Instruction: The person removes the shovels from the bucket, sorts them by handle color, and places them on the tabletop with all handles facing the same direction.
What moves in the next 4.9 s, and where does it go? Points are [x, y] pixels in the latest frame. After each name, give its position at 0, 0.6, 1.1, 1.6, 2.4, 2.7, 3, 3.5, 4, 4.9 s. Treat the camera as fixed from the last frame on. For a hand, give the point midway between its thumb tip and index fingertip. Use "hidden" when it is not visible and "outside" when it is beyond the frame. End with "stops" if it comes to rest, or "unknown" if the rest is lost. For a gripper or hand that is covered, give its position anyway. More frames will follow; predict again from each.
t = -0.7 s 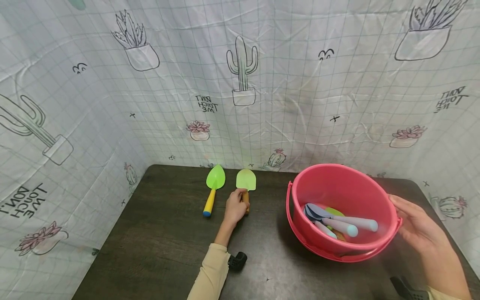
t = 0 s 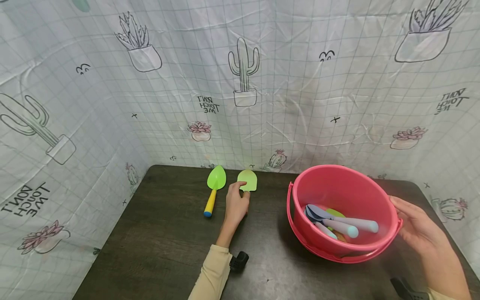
left hand: [256, 186] [264, 176] [274, 175] [293, 178] [317, 185] [332, 190] [340, 195] [345, 203] [347, 213] [350, 215]

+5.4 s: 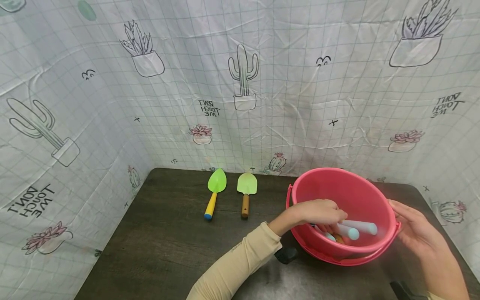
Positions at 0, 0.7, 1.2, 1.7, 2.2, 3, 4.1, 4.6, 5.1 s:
gray shovel with light blue handle tip: [337, 227] [344, 229] stops
left hand: [348, 226] [361, 239] [358, 238] [360, 233] [358, 225] [365, 208] [364, 209] [364, 213] [365, 215]

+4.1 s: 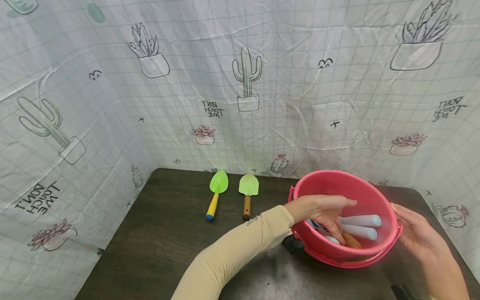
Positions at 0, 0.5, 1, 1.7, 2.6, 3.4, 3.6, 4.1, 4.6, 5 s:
bright green pointed shovel with wooden handle: [347, 238] [347, 238] [348, 239] [349, 238] [347, 235] [350, 233] [351, 232] [349, 233] [347, 233] [338, 211]
left hand: [366, 209] [366, 213] [367, 216] [365, 228] [364, 232] [364, 230] [363, 228] [355, 234] [349, 231] [340, 216]

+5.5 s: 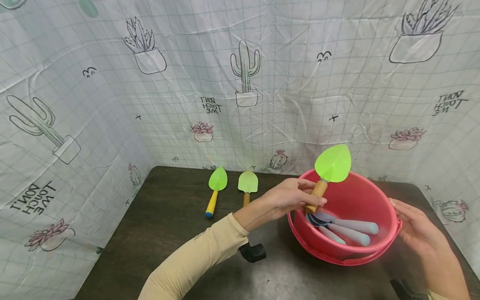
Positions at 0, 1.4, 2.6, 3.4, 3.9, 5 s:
bright green pointed shovel with wooden handle: [326, 178] [299, 169] [293, 167] [289, 172] [288, 181] [284, 189]
pink plastic bucket: [344, 216] [347, 216] [351, 216] [356, 217] stops
left hand: [330, 193] [307, 179] [303, 178] [298, 183] [298, 190] [295, 197]
right hand: [394, 200] [397, 199] [399, 196] [405, 199] stops

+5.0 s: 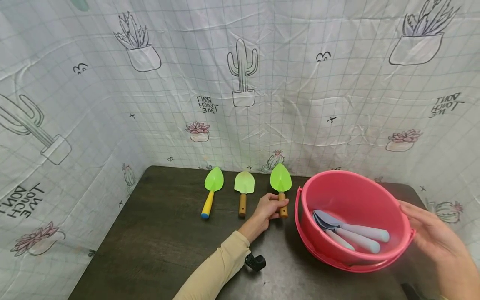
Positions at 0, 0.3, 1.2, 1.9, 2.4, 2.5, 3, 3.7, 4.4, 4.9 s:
left hand: [292, 198] [293, 198] [293, 199] [292, 201] [292, 203] [291, 204] [291, 207] [291, 207] [290, 196] [297, 179]

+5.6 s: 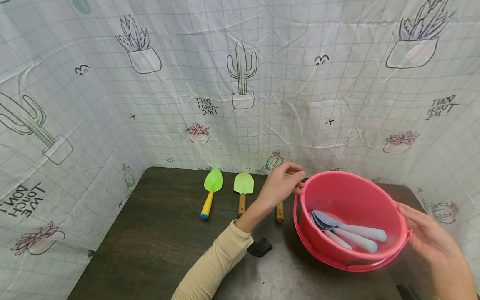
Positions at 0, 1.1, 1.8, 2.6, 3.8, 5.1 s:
left hand: [312, 172] [348, 185] [360, 197] [365, 207] [370, 219] [377, 234]

